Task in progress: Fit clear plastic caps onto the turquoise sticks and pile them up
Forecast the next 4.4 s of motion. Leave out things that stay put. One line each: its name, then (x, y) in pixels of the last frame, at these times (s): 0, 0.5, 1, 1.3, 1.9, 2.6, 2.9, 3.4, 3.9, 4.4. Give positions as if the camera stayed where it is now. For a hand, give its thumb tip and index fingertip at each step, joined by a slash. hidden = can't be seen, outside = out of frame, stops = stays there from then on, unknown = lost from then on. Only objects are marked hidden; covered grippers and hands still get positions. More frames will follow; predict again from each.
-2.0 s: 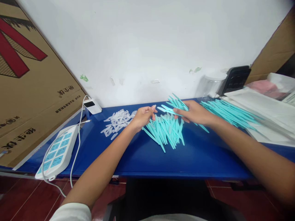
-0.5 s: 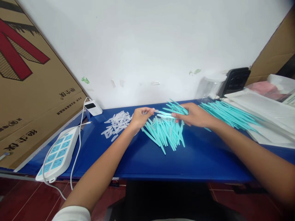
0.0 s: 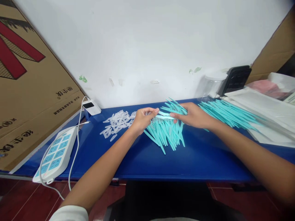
clear plastic cap: hidden hidden hidden hidden hidden hidden (153, 110) (155, 110) (158, 111) (158, 112)
left hand: (161, 109)/(158, 114) (153, 110)/(154, 107) (148, 106)/(150, 109) (152, 112)/(154, 107) (148, 102)/(149, 111) (151, 107)/(150, 110) (153, 105)/(150, 110) (156, 105)/(153, 113) (159, 108)/(157, 113) (160, 111)/(155, 116)
right hand: (170, 116)/(175, 120) (173, 110)/(174, 109) (170, 112)/(175, 111) (171, 112)/(174, 111) (171, 111)/(176, 109) (172, 112)/(175, 110) (171, 115)/(174, 113) (171, 115)/(174, 114) (170, 116)/(174, 115) (169, 120)/(177, 117)

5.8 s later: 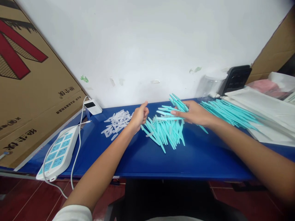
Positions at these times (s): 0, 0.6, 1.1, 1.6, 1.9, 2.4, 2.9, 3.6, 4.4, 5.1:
clear plastic cap: hidden (152, 112) (155, 110) (157, 110) (159, 110) (159, 112) (159, 115) hidden hidden hidden
left hand: (148, 101)/(145, 114) (157, 111)/(157, 109) (156, 107)/(157, 113) (155, 110)/(158, 108) (158, 110)/(160, 108) (159, 112)/(160, 111) (162, 115)/(157, 116) (153, 118)/(143, 123) (153, 142)/(148, 136) (154, 110)/(155, 116)
right hand: (170, 114)/(180, 113) (170, 113)/(181, 113) (169, 115)/(178, 114) (169, 116)/(176, 116) (169, 115)/(174, 116) (170, 117)/(173, 117) (170, 121)/(173, 120) (173, 111)/(175, 110) (173, 111)/(174, 112) (170, 113)/(171, 115)

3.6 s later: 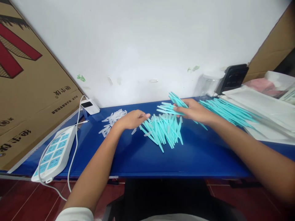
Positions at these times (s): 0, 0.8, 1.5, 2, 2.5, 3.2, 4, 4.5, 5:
bunch of turquoise sticks: (177, 106) (176, 107) (174, 110) (173, 112) (171, 114) (171, 117) (168, 120) (170, 117) (173, 116)
clear plastic cap: hidden hidden hidden (153, 106) (155, 109) (157, 112) (160, 114) (162, 114) hidden
left hand: (151, 117)/(141, 122) (151, 142)/(146, 136) (153, 109)/(154, 115) (153, 106)/(156, 110) (157, 108)/(157, 107) (158, 112)/(156, 113) (165, 114)/(161, 116) (162, 112)/(159, 115) (151, 127)/(146, 121)
right hand: (172, 110)/(174, 109) (171, 110)/(172, 111) (168, 112)/(170, 114) (169, 111)/(169, 105) (168, 114)/(169, 105) (168, 119)/(167, 111) (166, 121)/(168, 119) (167, 117)/(168, 119) (169, 116)/(169, 115)

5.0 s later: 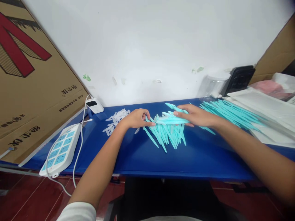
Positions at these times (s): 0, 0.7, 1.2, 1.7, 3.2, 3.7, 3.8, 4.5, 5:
bunch of turquoise sticks: (176, 117) (176, 118) (176, 122) (176, 123) (172, 123) (172, 123) (173, 121) (175, 117) (176, 117)
left hand: (154, 127)/(149, 121) (156, 122)/(152, 124) (159, 111)/(161, 108) (160, 111)/(159, 111) (165, 108)/(162, 107) (165, 108)/(163, 107) (158, 103)/(159, 104) (148, 114)/(146, 103) (148, 107)/(146, 104)
right hand: (172, 116)/(172, 116) (172, 118)/(174, 121) (173, 121)/(177, 128) (173, 123)/(176, 128) (171, 124)/(171, 127) (170, 123)/(170, 125) (171, 123)/(172, 126) (172, 114)/(174, 121) (172, 114)/(173, 121)

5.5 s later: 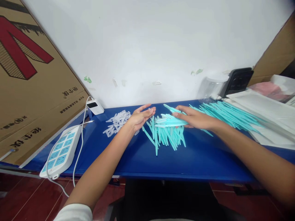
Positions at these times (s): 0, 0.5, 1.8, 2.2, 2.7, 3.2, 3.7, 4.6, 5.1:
bunch of turquoise sticks: (175, 117) (175, 116) (177, 115) (176, 115) (175, 115) (176, 115) (179, 110) (176, 114) (183, 106)
bunch of capped turquoise sticks: hidden hidden hidden hidden hidden hidden hidden (164, 117) (152, 111)
clear plastic cap: (151, 110) (154, 109) (159, 110) (162, 112) (164, 113) (167, 114) hidden hidden hidden
left hand: (153, 112)/(152, 105) (158, 107)/(160, 109) (161, 110)/(162, 110) (164, 111)/(163, 110) (166, 112)/(162, 111) (170, 113)/(165, 113) (149, 99)/(160, 105) (170, 109)/(176, 125) (154, 99)/(157, 107)
right hand: (171, 115)/(174, 117) (171, 116)/(175, 117) (172, 118)/(175, 117) (171, 122)/(174, 117) (170, 122)/(172, 117) (170, 122)/(171, 117) (170, 113)/(175, 111) (168, 112)/(170, 118) (176, 103)/(176, 106)

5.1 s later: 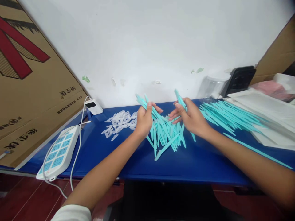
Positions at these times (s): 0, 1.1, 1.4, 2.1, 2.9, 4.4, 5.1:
bunch of turquoise sticks: (183, 106) (193, 98) (194, 98) (183, 112) (174, 116) (180, 116) (187, 115)
bunch of capped turquoise sticks: (151, 111) (166, 125) (168, 133) (160, 118) (147, 113) (150, 132) (151, 134)
capped turquoise stick: (165, 147) (165, 147) (163, 150) (152, 144) (152, 144) hidden hidden
left hand: (154, 99)/(156, 107) (176, 136)/(163, 135) (174, 147)/(165, 144) (177, 128)/(166, 130) (157, 104)/(154, 117) (159, 128)/(148, 117) (150, 119)/(148, 119)
right hand: (176, 103)/(175, 106) (182, 97)/(191, 107) (183, 98)/(191, 106) (170, 116)/(175, 119) (164, 122)/(171, 128) (176, 124)/(179, 123) (180, 120)/(193, 127)

